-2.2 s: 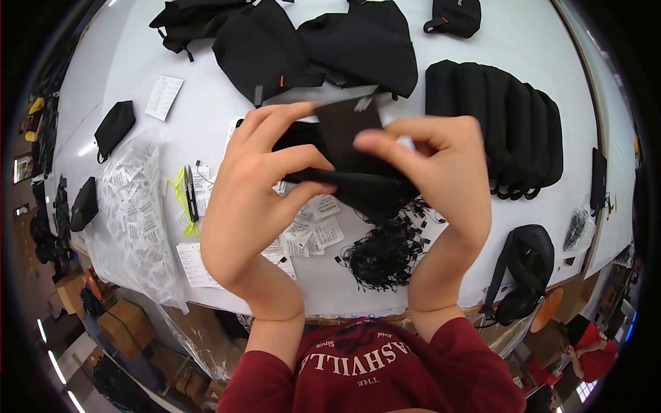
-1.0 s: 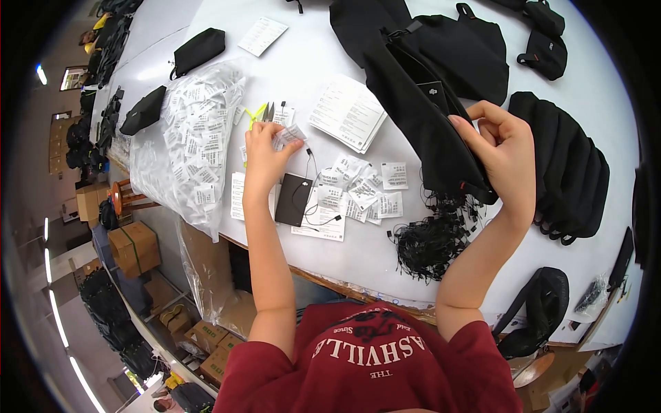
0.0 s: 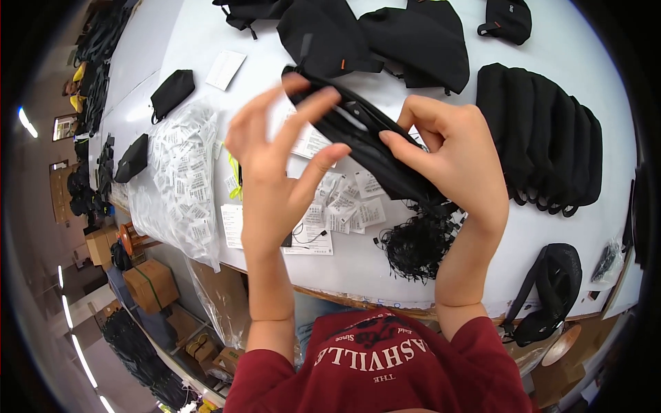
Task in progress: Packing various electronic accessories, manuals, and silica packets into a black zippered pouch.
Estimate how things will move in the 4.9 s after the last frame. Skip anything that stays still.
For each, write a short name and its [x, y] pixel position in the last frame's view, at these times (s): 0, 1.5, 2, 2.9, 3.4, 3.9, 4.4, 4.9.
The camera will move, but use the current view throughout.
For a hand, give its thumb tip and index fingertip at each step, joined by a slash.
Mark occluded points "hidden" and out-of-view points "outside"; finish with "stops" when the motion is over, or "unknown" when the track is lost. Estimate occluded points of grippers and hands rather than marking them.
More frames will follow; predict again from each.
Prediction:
black zippered OSMO pouch: [372, 139] [329, 95] [394, 128] [364, 160] [354, 164] [325, 152] [321, 159] [362, 131]
left hand: [345, 146]/[328, 110] [292, 83]/[305, 65] [400, 112]/[397, 98] [361, 96]/[374, 88] [348, 98]/[357, 89] [286, 84]/[307, 87] [296, 104]/[297, 89] [291, 72]/[301, 57]
right hand: [393, 138]/[415, 139] [398, 84]/[420, 114] [438, 75]/[449, 62] [400, 115]/[404, 107] [380, 145]/[381, 137] [365, 203]/[365, 192] [362, 217]/[361, 208] [378, 138]/[380, 94]

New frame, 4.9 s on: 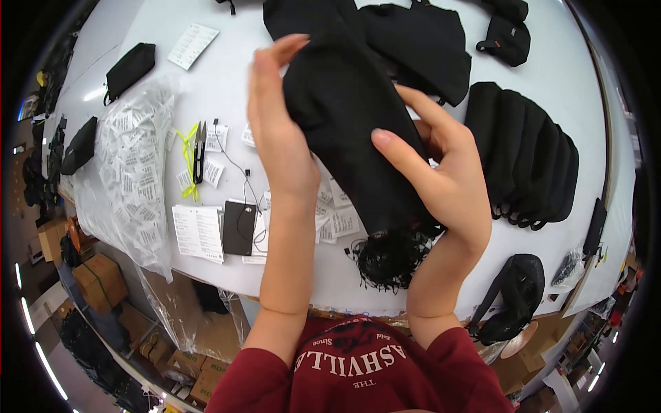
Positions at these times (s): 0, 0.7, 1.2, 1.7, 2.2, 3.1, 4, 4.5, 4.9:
black zippered OSMO pouch: [356, 134] [451, 93] [436, 92] [412, 115] [410, 129] [412, 130] [420, 112] [402, 120] [407, 123]
left hand: [283, 50]/[293, 35] [354, 80]/[335, 26] [412, 131]/[376, 7] [377, 102]/[362, 60] [348, 110]/[353, 92] [365, 105]/[364, 95] [375, 69]/[357, 37] [279, 49]/[317, 52] [344, 88]/[340, 73]
right hand: [374, 145]/[379, 94] [476, 130]/[483, 94] [460, 134]/[460, 98] [450, 148]/[439, 111] [446, 149]/[432, 112] [448, 144]/[434, 111] [483, 147]/[494, 85] [480, 120]/[469, 108] [474, 134]/[467, 114]

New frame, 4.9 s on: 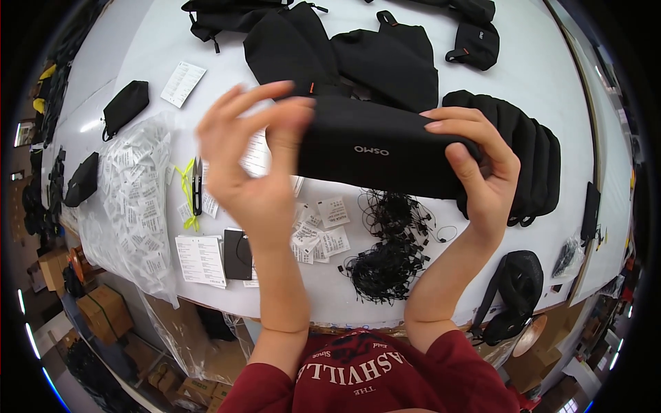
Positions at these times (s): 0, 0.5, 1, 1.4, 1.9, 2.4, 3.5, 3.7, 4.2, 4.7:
black zippered OSMO pouch: [377, 148] [436, 132] [601, 193] [549, 179] [565, 187] stops
black booklet tag with white inside: [256, 155] [256, 155] [256, 155] [256, 155] [256, 155] [256, 155] [256, 155] [277, 150] [339, 141] [393, 167]
black tag string: hidden hidden [392, 163] [392, 163] [386, 165] [405, 150] [469, 168] [436, 177] [458, 163] [454, 156]
left hand: [322, 122]/[317, 108] [303, 112]/[300, 84] [393, 165]/[385, 136] [367, 166]/[366, 141] [369, 165]/[363, 153] [397, 155]/[391, 154] [292, 162]/[232, 101] [295, 172]/[251, 109] [355, 154]/[349, 117] [400, 180]/[408, 155]
right hand: [443, 147]/[435, 130] [489, 139]/[491, 122] [584, 215]/[592, 217] [557, 189]/[558, 188] [581, 174]/[585, 167] [407, 142]/[398, 144] [467, 143]/[458, 142] [434, 176]/[435, 170] [445, 165]/[452, 164] [437, 161]/[450, 158]

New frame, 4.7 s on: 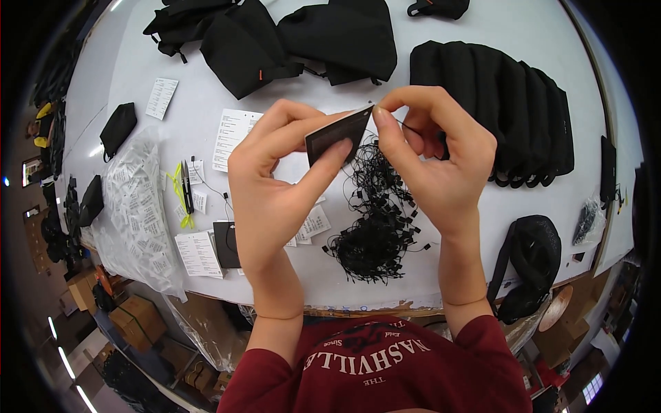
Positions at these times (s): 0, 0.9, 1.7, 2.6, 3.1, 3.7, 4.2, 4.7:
black zippered OSMO pouch: [241, 52] [241, 52] [244, 52] [272, 92] [269, 91] [263, 94] [266, 99] [303, 146]
black booklet tag with white inside: [337, 137] [341, 175] [338, 149] [332, 143] [346, 149] [345, 140] [346, 136] hidden
black tag string: [375, 108] [364, 134] [345, 128] [332, 133] [349, 124] [346, 146] [349, 154] hidden
left hand: [343, 150]/[344, 121] [350, 125]/[357, 124] [274, 100]/[270, 95] [313, 143]/[309, 133] [295, 135]/[296, 128] [342, 150]/[334, 146] [343, 165]/[334, 158] [399, 260]/[400, 245]
right hand: [380, 121]/[391, 114] [367, 140]/[372, 130] [353, 138]/[358, 141] [341, 143]/[339, 135] [391, 124]/[384, 107] [368, 135]/[364, 115] [364, 153]/[366, 137] [332, 124]/[333, 136]

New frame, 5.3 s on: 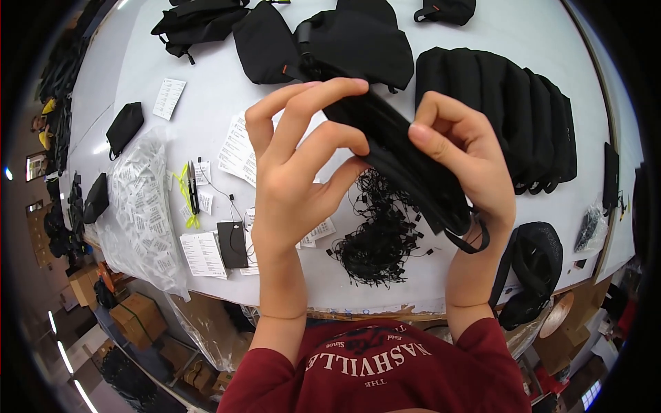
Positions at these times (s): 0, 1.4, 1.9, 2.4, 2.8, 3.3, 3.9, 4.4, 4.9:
black zippered OSMO pouch: [398, 150] [326, 73] [276, 91] [360, 148] [369, 168] [367, 169] [376, 207] [348, 175] [336, 184]
black booklet tag with white inside: hidden [412, 157] [518, 95] [466, 73] [445, 79] [431, 79] [358, 159] [340, 161] [325, 172]
black tag string: hidden [389, 111] [430, 83] [470, 118] [448, 136] [431, 131] hidden hidden hidden
left hand: [357, 159]/[357, 144] [290, 106]/[267, 109] [244, 116]/[227, 116] [328, 160]/[319, 147] [332, 178]/[334, 161] [332, 177]/[328, 161] [351, 216]/[353, 195] [290, 191]/[256, 166] [276, 220]/[265, 208]
right hand: [410, 132]/[428, 150] [407, 157]/[407, 133] [514, 107]/[508, 94] [485, 80]/[466, 95] [474, 83]/[442, 97] [459, 71]/[432, 117] [370, 181]/[388, 175] [363, 177]/[390, 164] [356, 187]/[369, 170]

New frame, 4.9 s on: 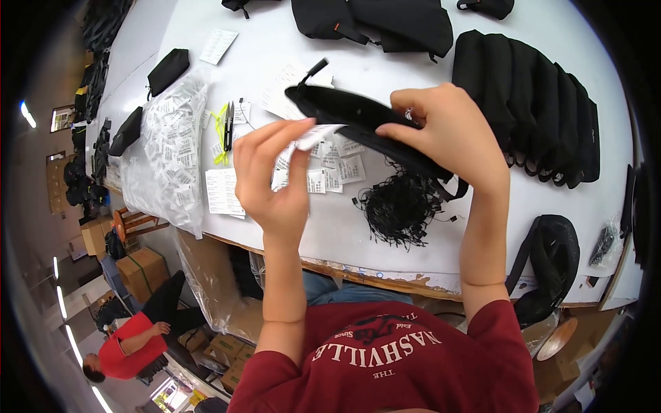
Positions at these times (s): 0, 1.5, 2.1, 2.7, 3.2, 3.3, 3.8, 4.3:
black zippered OSMO pouch: [372, 126] [326, 43] [386, 92] [373, 88] [332, 76] [332, 77] [366, 54] [401, 92]
left hand: [312, 140]/[305, 122] [283, 30]/[303, 21] [410, 84]/[402, 58] [384, 63]/[383, 51] [319, 35]/[327, 55] [315, 40]/[336, 34] [319, 32]/[349, 27] [341, 63]/[329, 30]
right hand: [391, 130]/[404, 119] [432, 53]/[424, 48] [465, 48]/[472, 38] [441, 77]/[442, 66] [380, 141]/[380, 126] [383, 134]/[385, 120] [406, 97]/[387, 48] [462, 104]/[470, 58]

